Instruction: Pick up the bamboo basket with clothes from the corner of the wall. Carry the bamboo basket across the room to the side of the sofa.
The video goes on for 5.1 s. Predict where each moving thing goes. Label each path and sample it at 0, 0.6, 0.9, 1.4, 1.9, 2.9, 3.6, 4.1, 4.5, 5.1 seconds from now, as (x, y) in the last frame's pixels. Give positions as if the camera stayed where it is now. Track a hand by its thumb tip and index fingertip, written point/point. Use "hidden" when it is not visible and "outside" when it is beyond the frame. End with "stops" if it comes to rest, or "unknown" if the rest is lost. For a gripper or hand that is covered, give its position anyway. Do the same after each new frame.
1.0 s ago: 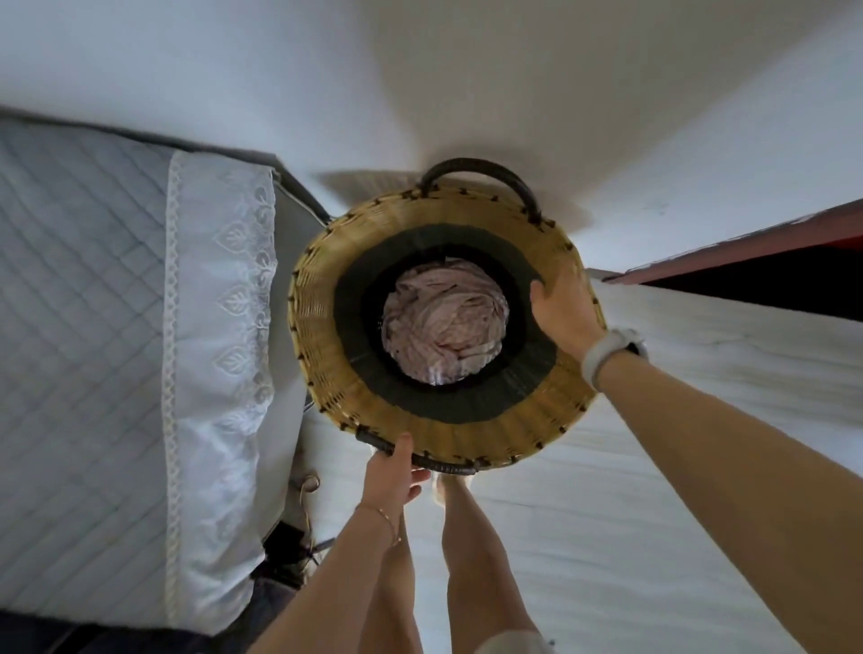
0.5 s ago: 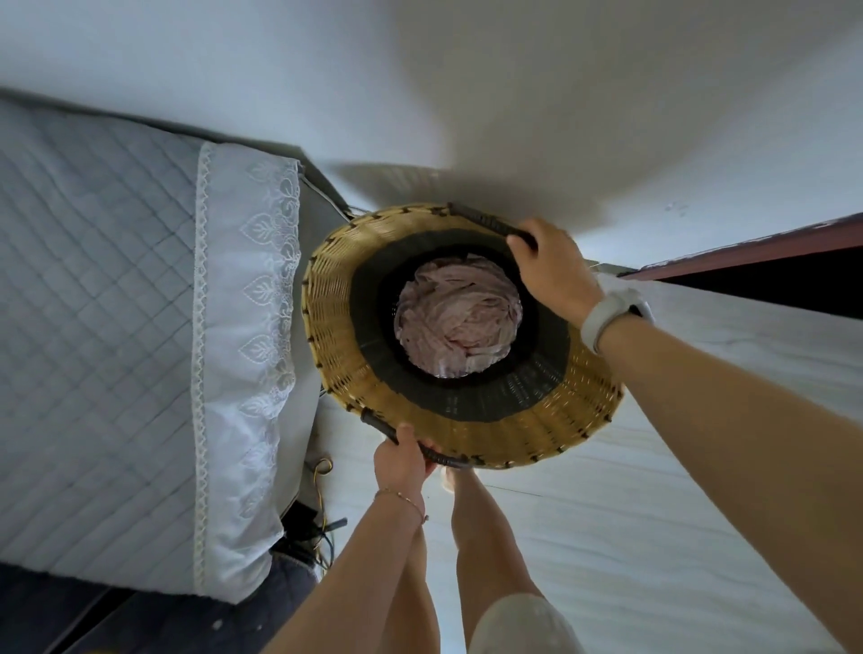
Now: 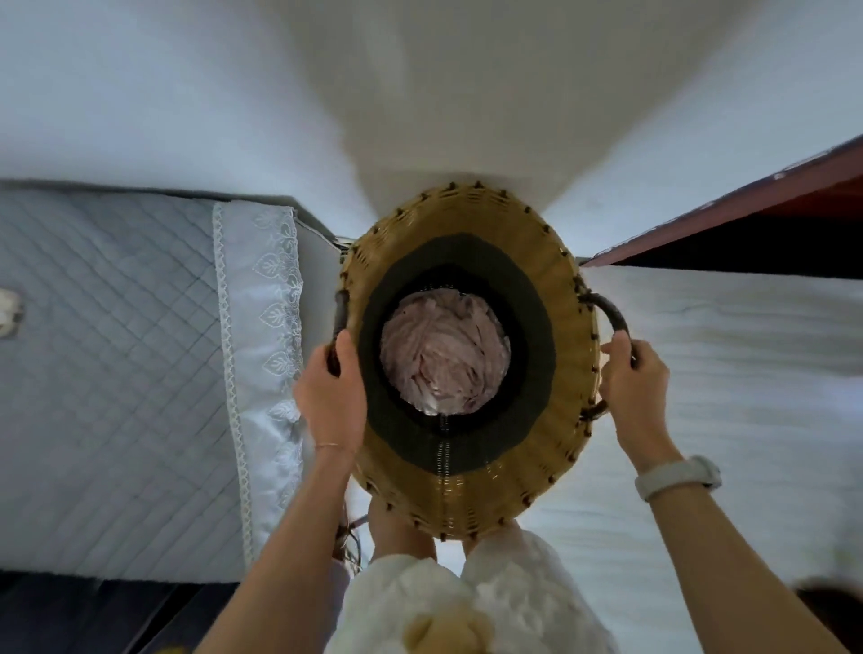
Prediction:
woven bamboo basket with pink clothes: (462, 360) (564, 526) outside outside outside outside outside outside outside outside
left hand: (342, 329)/(347, 373) (478, 373)/(460, 400) (747, 635)/(680, 645) outside outside outside outside outside outside outside
right hand: (618, 331)/(597, 349) (724, 641)/outside outside outside outside outside outside outside outside outside

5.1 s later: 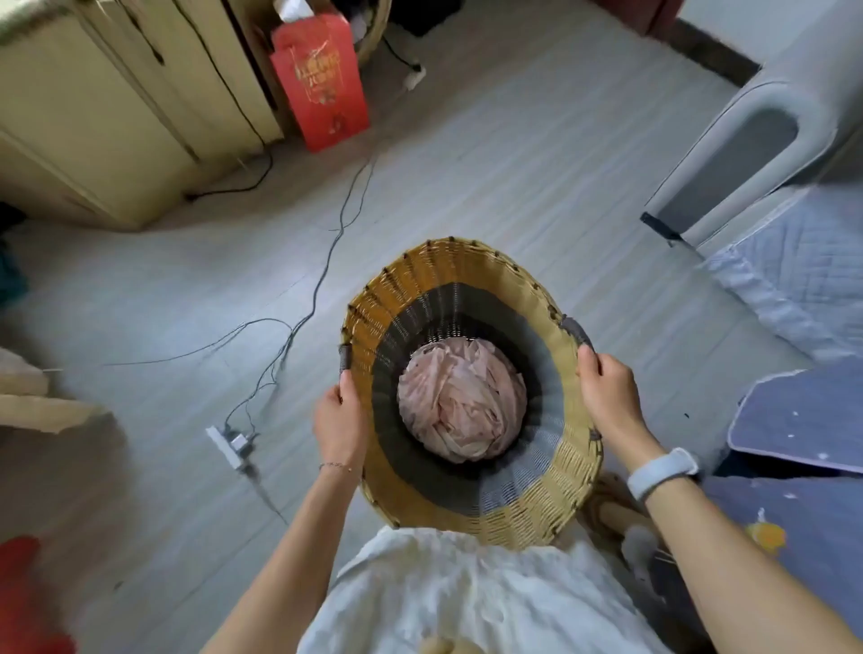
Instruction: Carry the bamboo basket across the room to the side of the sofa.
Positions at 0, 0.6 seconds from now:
woven bamboo basket with pink clothes: (468, 394) (549, 140)
left hand: (343, 374)/(355, 409) (449, 114)/(462, 142)
right hand: (582, 347)/(581, 382) (641, 109)/(627, 133)

